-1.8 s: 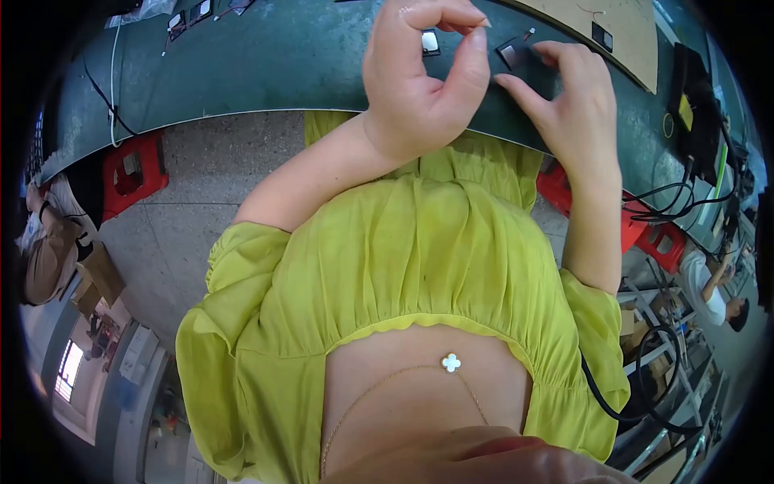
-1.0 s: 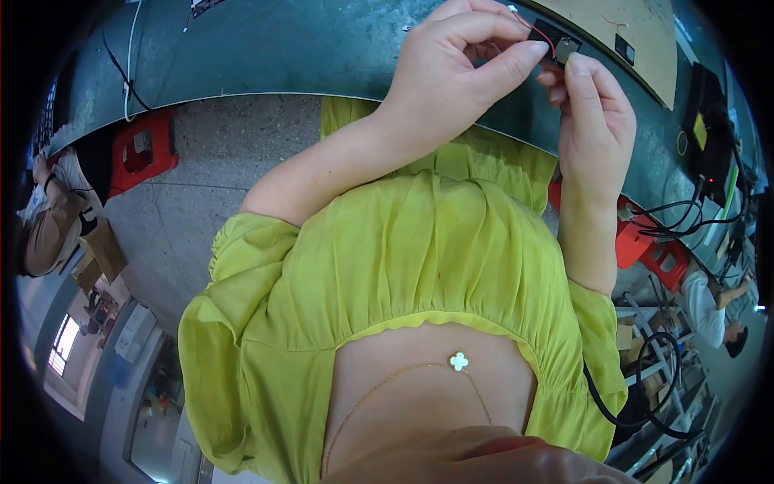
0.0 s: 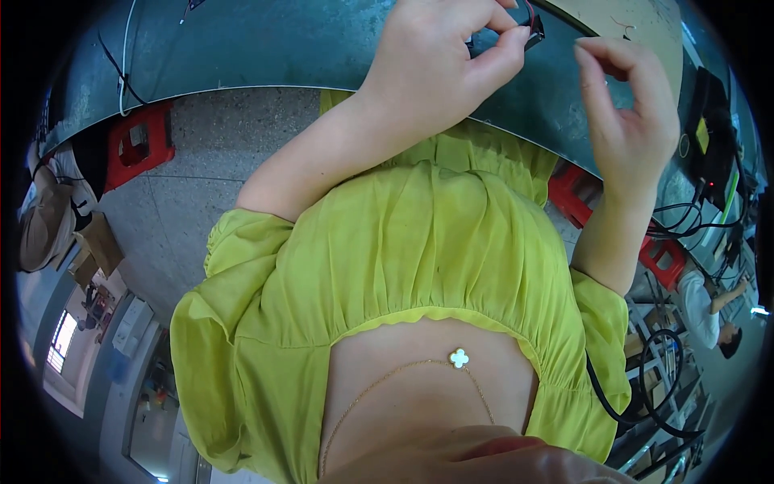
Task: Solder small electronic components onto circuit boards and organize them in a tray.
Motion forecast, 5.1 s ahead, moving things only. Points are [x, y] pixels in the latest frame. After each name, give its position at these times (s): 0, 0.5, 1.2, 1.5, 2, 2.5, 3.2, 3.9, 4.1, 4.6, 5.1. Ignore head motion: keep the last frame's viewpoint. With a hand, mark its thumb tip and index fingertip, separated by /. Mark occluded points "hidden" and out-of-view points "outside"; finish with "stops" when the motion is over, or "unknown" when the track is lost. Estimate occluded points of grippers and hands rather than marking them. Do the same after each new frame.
small black speaker module with red and black wires: [532, 31] [532, 35] [548, 91] [553, 95] [566, 80] [569, 72] hidden hidden hidden [519, 64] [502, 70]
left hand: [512, 47]/[504, 47] [509, 44]/[502, 46] [532, 79]/[521, 83] [542, 83]/[527, 87] [545, 64]/[546, 72] [546, 45]/[555, 64] [520, 82]/[520, 88] [429, 39]/[427, 42] [407, 26]/[411, 24] [402, 28]/[402, 15] [431, 41]/[427, 29]
right hand: [567, 59]/[566, 46] [579, 67]/[581, 55] [620, 64]/[603, 36] [626, 54]/[602, 27] [665, 62]/[634, 23] [610, 40]/[578, 16] outside outside outside [587, 70]/[584, 63] [551, 88]/[553, 58]

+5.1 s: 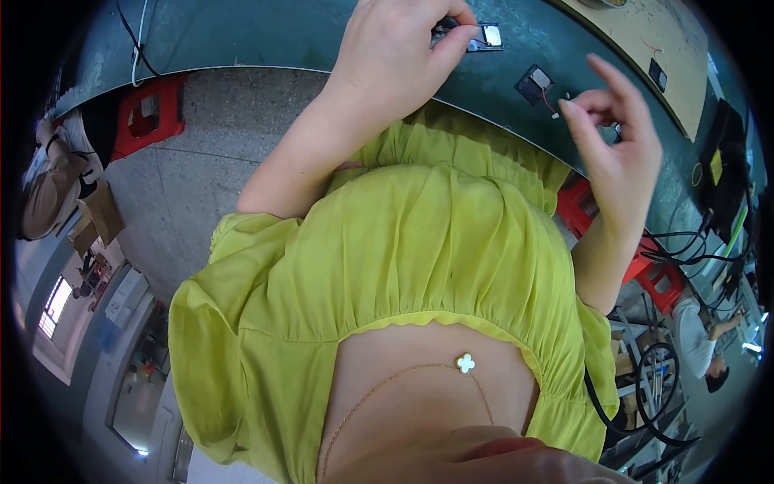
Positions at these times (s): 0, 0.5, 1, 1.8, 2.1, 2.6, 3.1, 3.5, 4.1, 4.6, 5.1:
small black speaker module with red and black wires: [485, 38] hidden hidden hidden hidden hidden hidden [509, 9] [465, 13] stops
small black speaker module with blue dot: hidden [623, 127] [623, 127] [623, 127] [623, 127] [623, 127] [623, 127] [623, 127] [625, 115] [581, 86] [566, 85]
small black speaker module with red and black wires: hidden [629, 139] [629, 139] [629, 139] [629, 139] [629, 139] [629, 139] [629, 139] [630, 133] [612, 108] [613, 102]
left hand: [464, 43]/[462, 30] outside outside outside outside unknown
right hand: [579, 108]/[585, 79] [651, 99]/[657, 79] [664, 146]/[668, 127] [661, 145]/[662, 127] [659, 145]/[659, 126] unknown

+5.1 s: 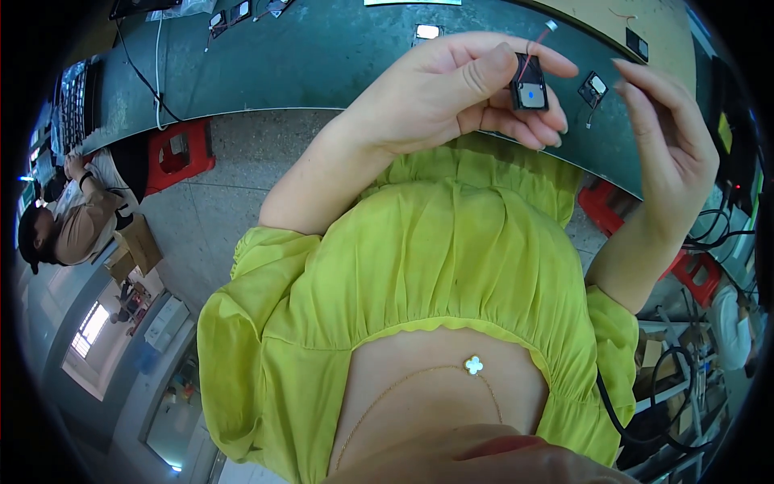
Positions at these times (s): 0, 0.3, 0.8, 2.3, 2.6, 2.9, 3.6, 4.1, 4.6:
small black speaker module with blue dot: [528, 85] [516, 90] [551, 72] [656, 114] hidden hidden hidden hidden hidden
small black speaker module with red and black wires: [593, 88] [593, 88] [593, 88] [593, 88] [593, 88] [614, 91] [550, 58] [519, 57] [523, 73]
left hand: [504, 38]/[552, 79] [505, 51]/[550, 93] [535, 33]/[570, 74] [573, 52]/[560, 23] [545, 36]/[552, 32] [556, 47]/[564, 42] [577, 94]/[579, 37] [539, 74]/[553, 39] [548, 79]/[553, 73]
right hand: [621, 93]/[620, 59] [552, 76]/[545, 65] [589, 31]/[585, 31] [675, 123]/[676, 118] [618, 108]/[613, 95] [613, 109]/[614, 98] [597, 106]/[614, 82] [605, 75]/[595, 44] [588, 82]/[588, 65]

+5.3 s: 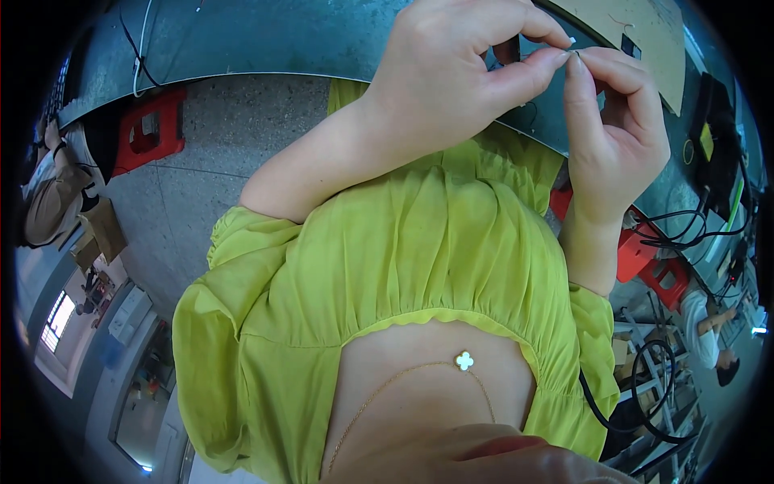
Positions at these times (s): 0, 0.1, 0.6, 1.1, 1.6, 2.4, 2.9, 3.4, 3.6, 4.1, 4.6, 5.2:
small black speaker module with red and black wires: [508, 51] [512, 53] [509, 49] hidden hidden hidden hidden [556, 76] stops
soldering iron with black handle: hidden hidden hidden hidden hidden hidden hidden [727, 147] [736, 148] [713, 188] [699, 194] [688, 151]
left hand: [551, 60]/[553, 46] [550, 61]/[554, 45] [531, 57]/[544, 40] [528, 53]/[542, 37] [530, 53]/[539, 34] [540, 21]/[532, 16] [565, 76]/[571, 74] [544, 81]/[557, 83] [537, 74]/[552, 76] [448, 36]/[472, 31] [427, 31]/[447, 22] [415, 36]/[434, 25]
right hand: [568, 66]/[576, 57] [567, 67]/[575, 58] [552, 64]/[560, 63] [548, 63]/[555, 64] [554, 45]/[561, 35] outside [622, 54]/[625, 51] [726, 175]/[725, 165] [735, 153]/[735, 149] [720, 216]/[718, 202] [693, 219]/[697, 205] [696, 191]/[699, 175]

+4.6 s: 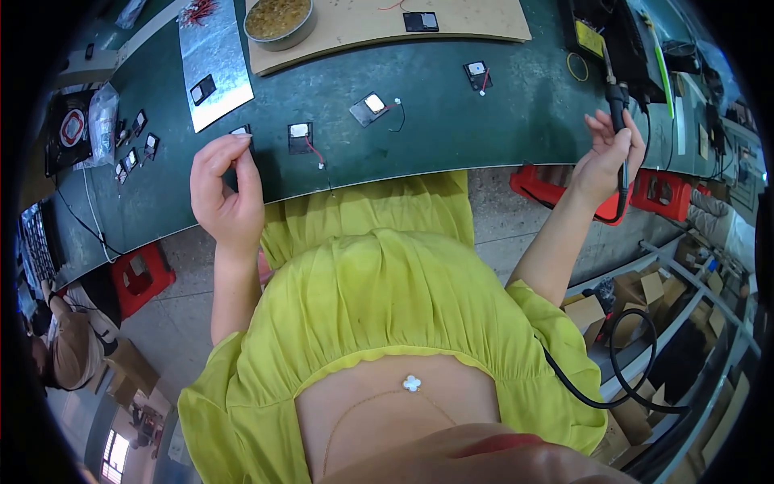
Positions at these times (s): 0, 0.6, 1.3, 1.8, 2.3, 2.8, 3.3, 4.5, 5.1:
soldering iron with black handle: [616, 99] [567, 65] outside outside outside outside [582, 41] [394, 95] [330, 118]
left hand: [248, 151]/[250, 141] [246, 158]/[244, 148] [251, 179]/[255, 166] [253, 179]/[259, 168] unknown
right hand: [624, 130]/[622, 112] [602, 101]/[597, 80] [535, 11]/[529, 0] [532, 15]/[527, 4] unknown

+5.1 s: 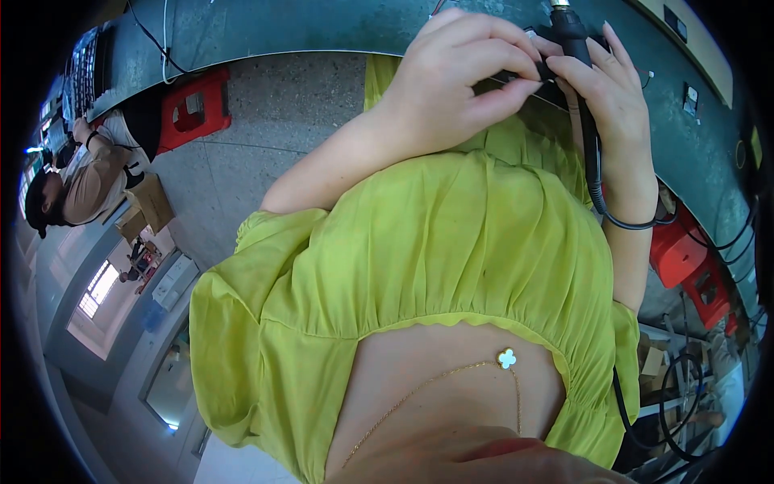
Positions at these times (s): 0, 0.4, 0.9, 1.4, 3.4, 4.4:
soldering iron with black handle: [570, 34] [564, 29] [619, 53] [621, 133] [637, 125] [594, 127]
left hand: [553, 89]/[557, 77] [494, 55]/[502, 46] [491, 49]/[493, 41] [499, 59]/[498, 49] [493, 60]/[490, 55] [493, 59]/[493, 55]
right hand: [564, 71]/[553, 62] [562, 68]/[549, 59] [576, 94]/[571, 69] [618, 186]/[644, 151] [638, 182]/[660, 161] [603, 171]/[621, 153]

